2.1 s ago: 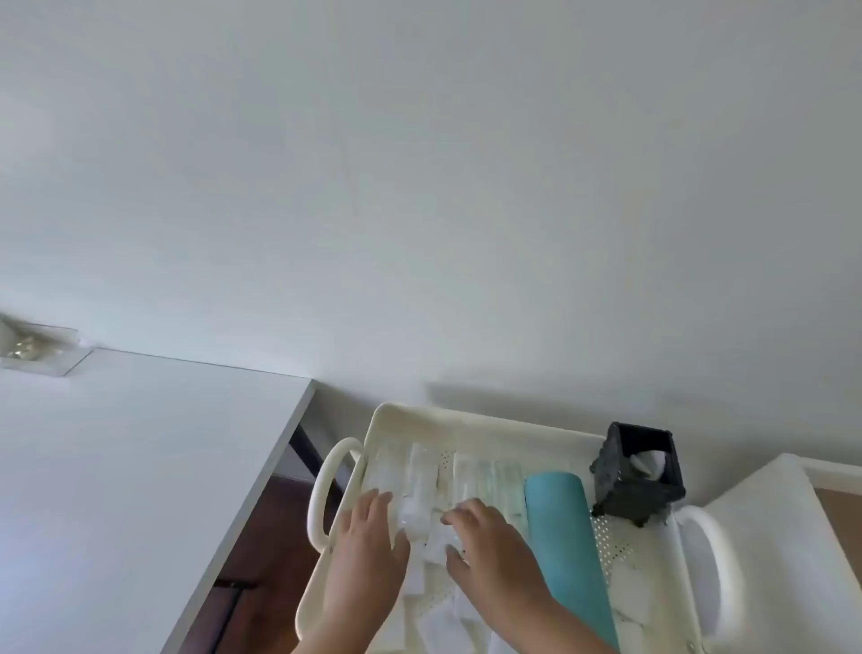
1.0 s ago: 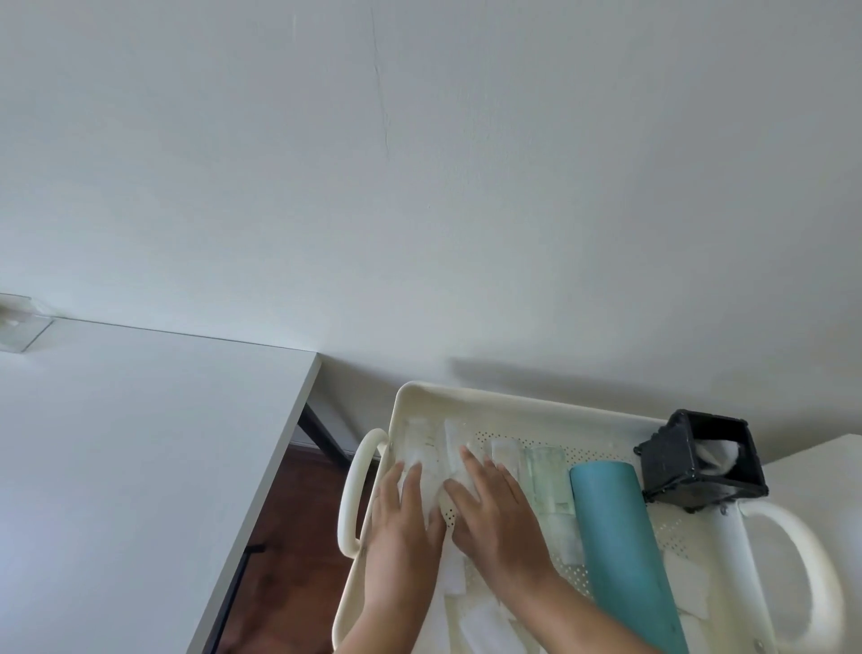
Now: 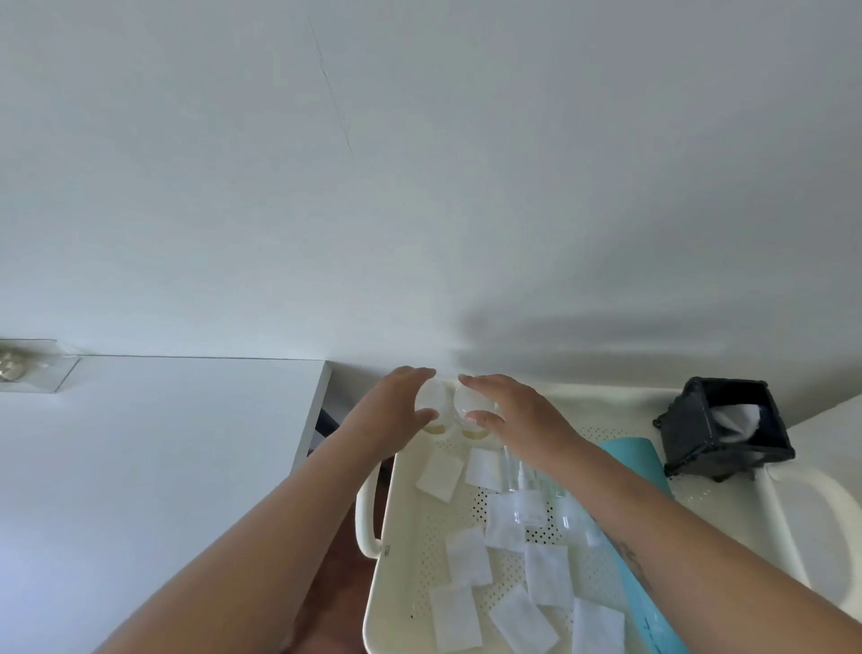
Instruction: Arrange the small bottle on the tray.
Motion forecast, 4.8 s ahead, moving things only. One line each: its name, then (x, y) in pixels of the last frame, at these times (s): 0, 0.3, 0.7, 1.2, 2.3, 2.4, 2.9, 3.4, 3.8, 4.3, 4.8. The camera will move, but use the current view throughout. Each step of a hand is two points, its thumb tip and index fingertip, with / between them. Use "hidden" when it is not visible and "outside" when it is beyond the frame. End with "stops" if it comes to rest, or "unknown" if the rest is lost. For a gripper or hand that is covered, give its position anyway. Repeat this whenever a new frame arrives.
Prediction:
small clear bottle with white cap: (524, 483) (524, 483) (524, 483) (524, 483) (524, 483) (524, 483) (525, 454) (522, 442) (529, 421) (522, 413) (519, 410)
small greenish bottle with white cap: (572, 512) (572, 512) (572, 512) (572, 512) (572, 512) (572, 512) (569, 458) (569, 449) (567, 419) (564, 416) (563, 414)
left hand: (435, 407)/(432, 364) (433, 406)/(430, 367) (430, 405)/(430, 365) (449, 397)/(443, 359) (532, 529)/(537, 483) (533, 529)/(542, 482) (525, 541)/(542, 500) (523, 488)/(526, 438) (526, 433)/(521, 391) (521, 414)/(520, 370) (521, 414)/(518, 371)
right hand: (469, 411)/(460, 372) (478, 414)/(468, 373) (471, 418)/(465, 375) (504, 426)/(504, 378) (558, 545)/(549, 491) (559, 538)/(550, 486) (560, 526)/(557, 472) (558, 486)/(559, 451) (556, 409)/(559, 383) (567, 423)/(561, 379) (560, 422)/(564, 381)

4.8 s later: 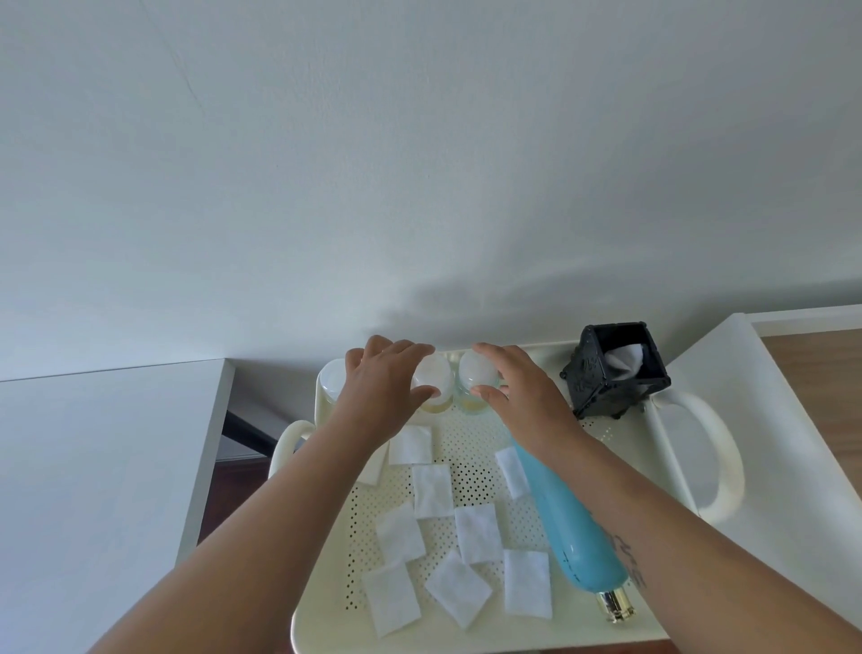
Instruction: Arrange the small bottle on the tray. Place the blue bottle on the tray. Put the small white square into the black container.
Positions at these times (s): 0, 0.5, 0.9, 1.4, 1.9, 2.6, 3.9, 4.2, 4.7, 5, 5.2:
blue bottle with gold cap: (562, 506) (562, 506) (562, 506) (583, 493) (584, 477) (578, 449) (546, 367) (544, 364) stops
left hand: (438, 383)/(431, 340) (456, 391)/(447, 342) (485, 407)/(481, 351) (484, 415)/(488, 354) (520, 483)/(552, 422) (544, 469)/(555, 385) (535, 374)/(528, 310) (527, 372)/(527, 311) (451, 373)/(453, 358) (398, 416)/(398, 415) (374, 451)/(368, 436)
right hand: (476, 385)/(475, 344) (491, 404)/(497, 354) (547, 488)/(558, 442) (543, 565)/(582, 478) (546, 529)/(592, 457) (585, 499)/(605, 439) (557, 343)/(562, 306) (552, 345)/(564, 304) (548, 407)/(563, 410) (464, 443)/(464, 439) (438, 442)/(432, 435)

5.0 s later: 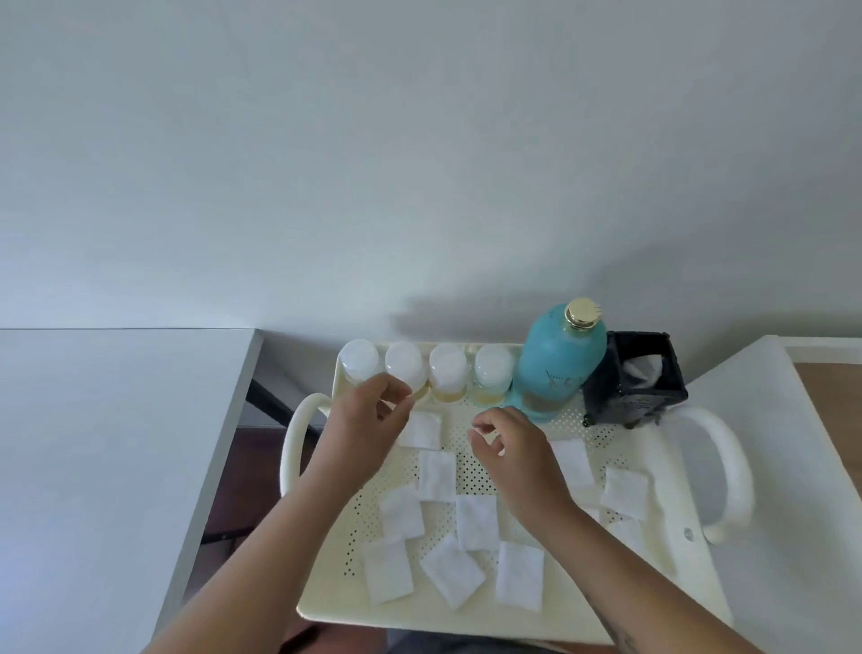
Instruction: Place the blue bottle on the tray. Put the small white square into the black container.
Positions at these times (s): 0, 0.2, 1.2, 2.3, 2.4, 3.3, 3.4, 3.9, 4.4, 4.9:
white square cotton pad: (387, 446) (387, 445) (386, 441) (436, 428) (453, 429) (594, 429) (597, 427) (603, 423) (614, 419) (661, 371)
white square cotton pad: (420, 430) (420, 430) (428, 436) (500, 435) (528, 431) (639, 367) (641, 367) (636, 367) (640, 369) hidden
left hand: (410, 399)/(410, 398) (384, 431)/(381, 416) (380, 438)/(368, 430) (427, 419)/(426, 418) (444, 420)/(445, 418) (563, 421)/(561, 420) (567, 420)/(566, 419) (572, 415)/(574, 413) (584, 408)/(588, 405) (580, 407)/(574, 404)
right hand: (471, 434)/(472, 430) (446, 430)/(441, 423) (438, 434)/(444, 420) (521, 440)/(513, 447) (550, 437)/(543, 443) (668, 366)/(668, 377) (672, 381)/(664, 382) (663, 382)/(658, 387) (657, 382)/(654, 392) (666, 370)/(670, 376)

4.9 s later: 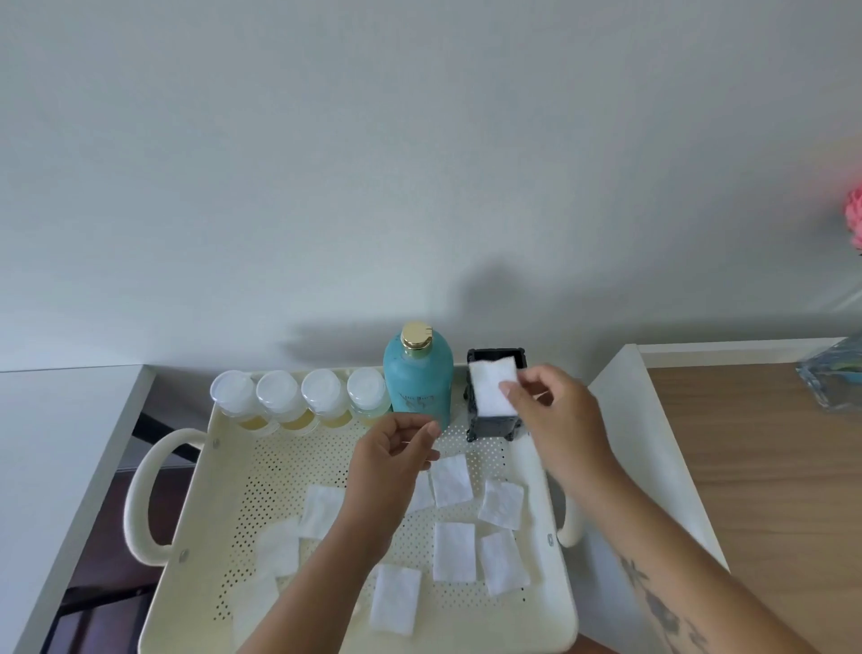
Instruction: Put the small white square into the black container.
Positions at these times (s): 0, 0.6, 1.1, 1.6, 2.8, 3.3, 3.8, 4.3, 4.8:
white square cotton pad: (321, 512) (321, 512) (327, 507) (326, 503) (494, 372) (493, 378) (496, 383) stops
white square cotton pad: (361, 546) (361, 546) (361, 546) (361, 546) (361, 546) (361, 546) (372, 527) (410, 482) (466, 426)
left hand: (432, 424)/(429, 421) (342, 485)/(342, 484) (321, 500)/(317, 469) (321, 488)/(319, 486) (362, 498)/(361, 484) (364, 520)/(366, 499) (359, 508)/(359, 504) (397, 469)/(394, 465) (410, 468)/(408, 462)
right hand: (504, 384)/(509, 389) (506, 367)/(521, 378) (484, 393)/(507, 410) (500, 393)/(507, 401) (512, 366)/(518, 360) (513, 385)/(515, 387) (488, 402)/(514, 415) (434, 480)/(441, 458) (484, 424)/(484, 428)

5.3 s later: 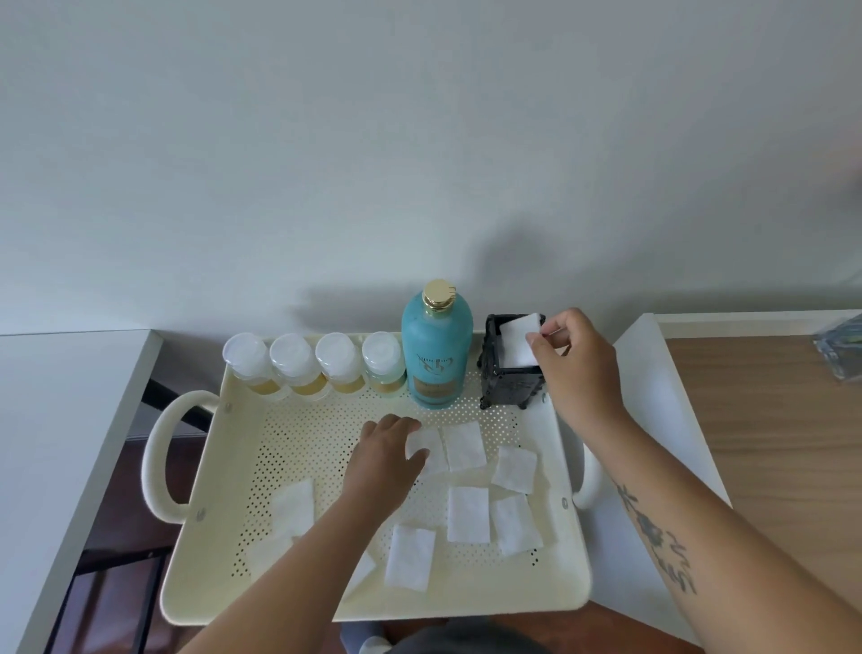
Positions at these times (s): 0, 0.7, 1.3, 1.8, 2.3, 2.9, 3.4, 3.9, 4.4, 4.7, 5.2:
white square cotton pad: (427, 449) (426, 454) (414, 434) (368, 457) (377, 402) (508, 332) (516, 339) stops
white square cotton pad: (292, 507) (292, 507) (292, 507) (292, 507) (292, 507) (298, 507) (374, 448) (427, 413) (423, 421) (400, 425) (350, 475)
left hand: (426, 444)/(418, 417) (412, 438)/(411, 430) (402, 423)/(399, 421) (354, 449)/(345, 441) (296, 484)/(293, 461) (302, 473)/(305, 473) (371, 421)/(369, 425) (412, 391)/(414, 387) (419, 399)/(416, 399) (362, 421)/(354, 409) (280, 533)/(279, 509)
right hand: (534, 332)/(544, 337) (531, 363)/(528, 367) (478, 395)/(477, 389) (382, 446)/(380, 443) (394, 401)/(393, 400) (526, 326)/(524, 325) (532, 336)/(537, 338) (523, 362)/(530, 374) (437, 419)/(437, 415) (422, 420)/(422, 422) (374, 464)/(374, 471)

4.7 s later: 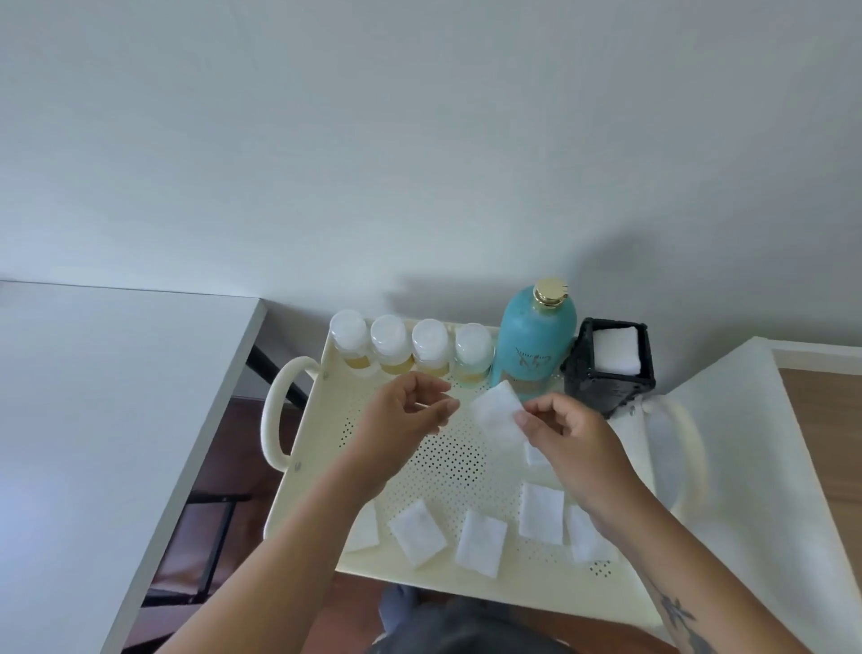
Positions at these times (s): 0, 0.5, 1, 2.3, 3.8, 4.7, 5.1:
white square cotton pad: (500, 413) (443, 453) (458, 451) (621, 350) (622, 350) hidden hidden
white square cotton pad: (362, 527) (362, 527) (357, 523) (552, 412) (545, 416) (630, 344) (628, 344)
white square cotton pad: (418, 531) (418, 531) (418, 531) (418, 531) (431, 518) (516, 431) (549, 407)
left hand: (455, 405)/(448, 393) (361, 498)/(361, 476) (349, 494)/(359, 488) (526, 387)/(525, 393) (435, 496)/(438, 477) (500, 414)/(497, 411) (529, 388)/(531, 389)
right hand: (517, 412)/(516, 413) (462, 447)/(462, 454) (478, 446)/(479, 451) (618, 386)/(628, 378) (566, 417)/(564, 416) (654, 345)/(650, 342) (640, 357)/(635, 356)

